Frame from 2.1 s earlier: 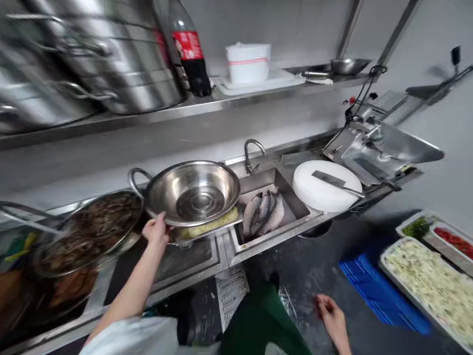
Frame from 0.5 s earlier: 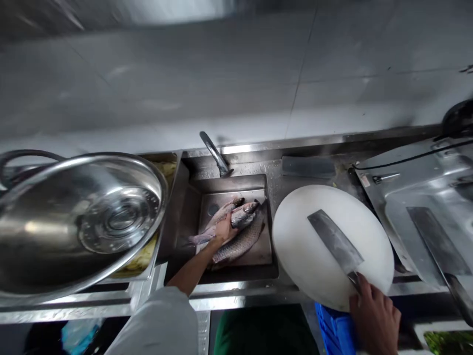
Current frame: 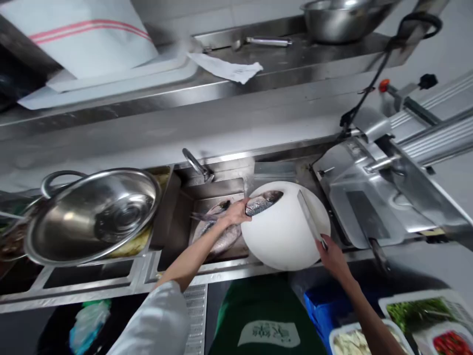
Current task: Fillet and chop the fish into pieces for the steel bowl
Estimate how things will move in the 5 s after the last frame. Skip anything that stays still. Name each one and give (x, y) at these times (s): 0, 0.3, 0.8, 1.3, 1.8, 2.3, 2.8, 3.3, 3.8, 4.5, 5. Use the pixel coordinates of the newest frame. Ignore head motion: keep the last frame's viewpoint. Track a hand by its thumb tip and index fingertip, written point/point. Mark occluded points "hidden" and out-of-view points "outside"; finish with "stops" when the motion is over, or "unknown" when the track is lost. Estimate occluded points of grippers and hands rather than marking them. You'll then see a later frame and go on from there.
steel cleaver: (310, 219) (320, 220) (316, 217) (294, 194) (283, 190) (289, 181) (283, 189) (278, 196) (279, 197) (281, 202) (278, 208)
silver-grey fish: (251, 207) (274, 219) (271, 209) (269, 223) (269, 221) (270, 222) (269, 224) (270, 222) (270, 226) (261, 241) (259, 242)
left hand: (245, 218)/(245, 203) (272, 228)/(277, 219) (270, 218)/(269, 207) (273, 228)/(269, 220) (273, 228)/(270, 220) (273, 228)/(269, 221) (277, 223)/(273, 215) (275, 226)/(272, 217) (279, 227)/(278, 216) (277, 241)/(279, 231) (277, 244)/(278, 232)
right hand: (318, 242)/(316, 238) (325, 243)/(321, 242) (322, 235)/(322, 236) (300, 218)/(301, 218) (294, 213)/(296, 213) (299, 205)/(302, 205) unknown

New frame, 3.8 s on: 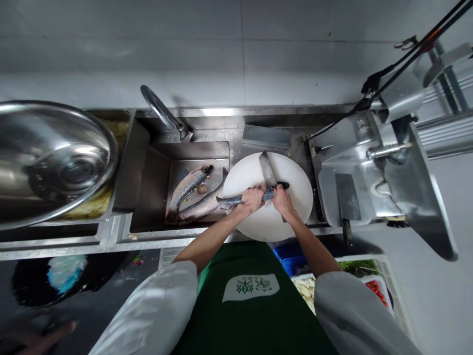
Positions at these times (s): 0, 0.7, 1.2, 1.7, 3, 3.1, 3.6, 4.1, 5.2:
steel cleaver: (269, 173) (267, 177) (264, 183) (285, 178) (264, 189) (262, 189) (267, 193) (263, 193) (263, 177)
silver-grey fish: (253, 198) (243, 213) (240, 214) (200, 210) (208, 216) stops
fish head piece: hidden (279, 188) (279, 188) (275, 194) (261, 212) (261, 214) (264, 216) (258, 216) (258, 200)
left hand: (263, 202)/(264, 190) (259, 215)/(262, 206) (258, 217)/(261, 206) (205, 218)/(197, 210) (260, 218)/(260, 207) (262, 221)/(261, 208) (257, 222)/(270, 208) (244, 219)/(240, 210) (264, 204)/(261, 199)
right hand: (274, 191)/(274, 192) (273, 195)/(274, 195) (272, 201)/(274, 200) (288, 195)/(288, 196) (273, 220)/(270, 212) (272, 220)/(268, 213) (275, 219)/(273, 215) (272, 224)/(266, 217) (268, 200)/(267, 199)

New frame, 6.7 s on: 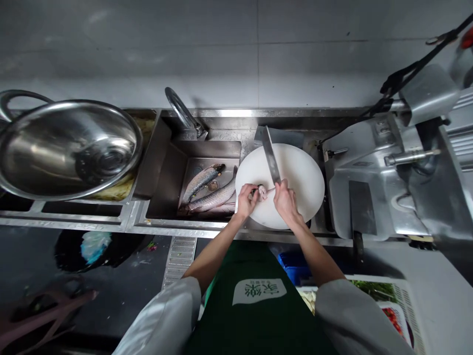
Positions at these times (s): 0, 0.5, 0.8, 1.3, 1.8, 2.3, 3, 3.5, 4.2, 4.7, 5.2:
steel cleaver: (271, 158) (273, 192) (268, 167) (262, 169) (264, 181) (263, 183) (265, 192) (256, 174) (256, 179) (261, 185) (260, 192)
left hand: (258, 191)/(259, 189) (264, 194)/(263, 188) (238, 198)/(238, 199) (218, 217)/(220, 219) (274, 138)/(280, 87) (293, 158)/(304, 139) (282, 166)/(288, 152) (257, 187)/(257, 189) (254, 188)/(255, 190) (250, 154)/(250, 135) (284, 165)/(292, 152)
right hand: (276, 187)/(277, 187) (282, 211)/(281, 213) (272, 196)/(272, 196) (266, 194)/(267, 196) (265, 194)/(267, 196) (267, 199)/(269, 199) (265, 200)/(266, 200) (262, 195)/(259, 197) (261, 205)/(262, 205) (261, 203)/(264, 203) (261, 210)/(261, 202)

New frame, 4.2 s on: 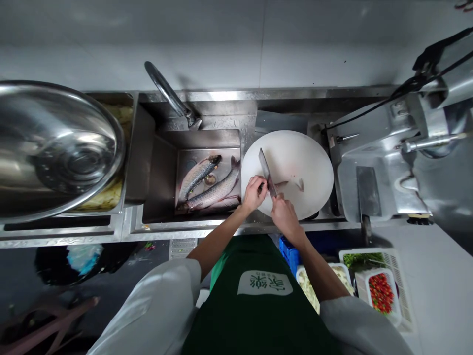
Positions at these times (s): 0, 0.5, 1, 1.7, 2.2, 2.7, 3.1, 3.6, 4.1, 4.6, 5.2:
steel cleaver: (267, 174) (270, 179) (269, 186) (270, 186) (270, 177) (269, 163) (270, 178) (312, 168) (314, 173) stops
fish head piece: (262, 187) (264, 187) (264, 187) (264, 187) (259, 187) (262, 190) (253, 188) (258, 195) (286, 194) stops
red fish head half: hidden hidden hidden hidden hidden hidden hidden (278, 176) (279, 172) (273, 172) (268, 178)
left hand: (266, 183)/(267, 186) (271, 150)/(270, 127) (299, 157)/(306, 142) (281, 154)/(282, 145) (258, 186)/(260, 185) (261, 187)/(262, 188) (251, 187)/(250, 183) (252, 196)/(261, 191) (280, 191)/(284, 186) (270, 185)/(276, 184) (273, 185)/(277, 182)
right hand: (275, 201)/(274, 200) (274, 199)/(275, 198) (273, 205)/(271, 196) (274, 201)/(272, 198) (276, 198)/(275, 199) (272, 192)/(273, 191) (275, 196)/(273, 198) (314, 192)/(317, 189) (305, 192)/(304, 186) (301, 193)/(294, 187) (298, 192)/(294, 187)

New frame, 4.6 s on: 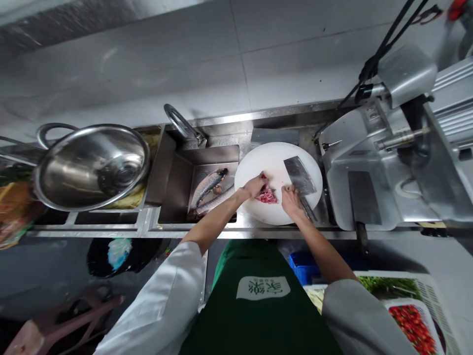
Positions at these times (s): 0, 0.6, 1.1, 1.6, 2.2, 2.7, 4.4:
steel cleaver: (300, 178) (300, 178) (300, 178) (300, 178) (300, 178) (300, 178) (269, 187)
fish head piece: (267, 196) (267, 196) (266, 192) (240, 203) (207, 209) (244, 182) (160, 232)
right hand: (287, 196)/(282, 192) (283, 196)/(279, 191) (267, 194)/(266, 184) (250, 197)/(255, 202) (237, 195)/(236, 206) (273, 195)/(273, 197) (269, 205)/(272, 203)

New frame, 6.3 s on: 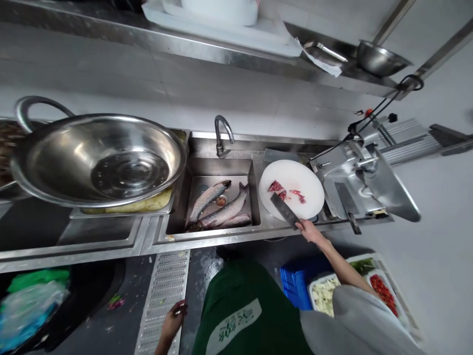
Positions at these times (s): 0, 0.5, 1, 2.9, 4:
steel cleaver: (285, 210) (297, 204) (300, 194) (294, 194) (286, 186)
red fish head half: (276, 187) (276, 187) (277, 193) (288, 197) (288, 196)
right hand: (297, 224)/(298, 228) (303, 216)/(302, 220) (302, 205)/(302, 202) (302, 207)/(301, 204) (300, 193)/(301, 189)

